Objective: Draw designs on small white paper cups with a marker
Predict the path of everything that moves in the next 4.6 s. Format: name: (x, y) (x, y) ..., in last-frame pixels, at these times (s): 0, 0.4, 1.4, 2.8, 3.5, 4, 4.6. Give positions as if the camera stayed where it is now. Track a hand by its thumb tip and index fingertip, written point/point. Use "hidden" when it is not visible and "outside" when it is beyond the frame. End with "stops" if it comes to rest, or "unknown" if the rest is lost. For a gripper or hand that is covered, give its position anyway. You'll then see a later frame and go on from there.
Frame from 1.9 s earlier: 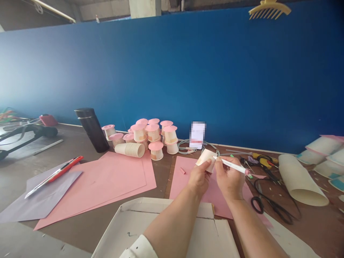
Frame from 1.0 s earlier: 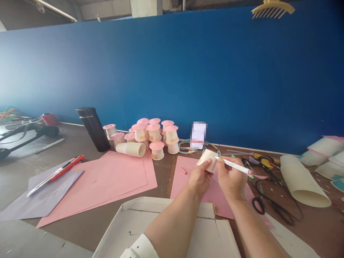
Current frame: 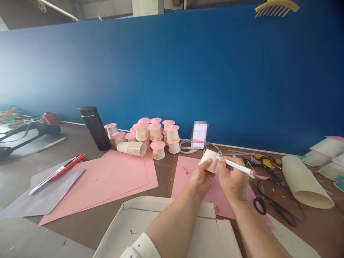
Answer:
white marker with pink end: (236, 166) (235, 165) (233, 165) (236, 168) (234, 167) (230, 166) (229, 166)

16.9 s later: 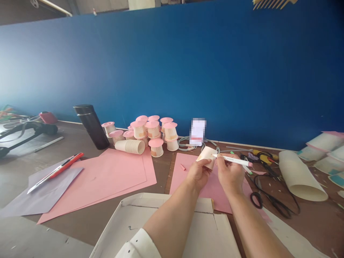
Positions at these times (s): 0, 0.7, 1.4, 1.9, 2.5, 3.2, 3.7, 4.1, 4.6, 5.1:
small white paper cup: (206, 156) (207, 156) (206, 155) (213, 158) (222, 158) (224, 159) (227, 159) (231, 160) (229, 160) (204, 148)
left hand: (212, 160)/(210, 154) (210, 159)/(209, 154) (209, 158)/(208, 153) (211, 159)/(213, 154) (234, 171)/(234, 164) (232, 174)/(233, 178) (236, 174)/(238, 167) (241, 177)/(239, 166) (230, 168)/(232, 163) (203, 155)/(204, 153)
right hand: (219, 155)/(221, 157) (220, 155)/(222, 157) (220, 154)/(222, 156) (226, 152)/(221, 150) (236, 152)/(217, 152) (239, 153)/(217, 153) (242, 153)/(221, 153) (246, 153)/(224, 151) (245, 152)/(223, 150) (226, 154)/(226, 147)

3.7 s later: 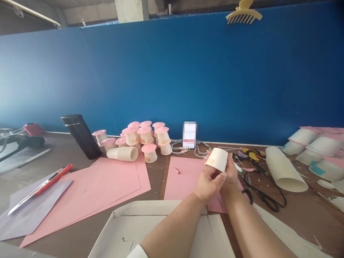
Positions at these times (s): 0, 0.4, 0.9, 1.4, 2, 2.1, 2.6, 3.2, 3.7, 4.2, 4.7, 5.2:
small white paper cup: (217, 159) (220, 160) (219, 160) (195, 150) (197, 149) stops
white marker with pink end: hidden hidden hidden (223, 159) (214, 162) (214, 161) (214, 160) (217, 160) stops
left hand: (226, 173)/(227, 166) (230, 176)/(228, 165) (219, 168)/(221, 163) (195, 157)/(196, 155) (198, 157)/(200, 157) (198, 157)/(201, 157) (200, 157)/(203, 157) (199, 157)/(202, 156) (198, 157)/(201, 156) (197, 157)/(199, 156) stops
right hand: (230, 153)/(212, 153) (234, 152)/(214, 151) (233, 152)/(214, 151) (215, 155)/(215, 148) (203, 159)/(203, 157) (203, 159)/(203, 157) (204, 158)/(204, 156) stops

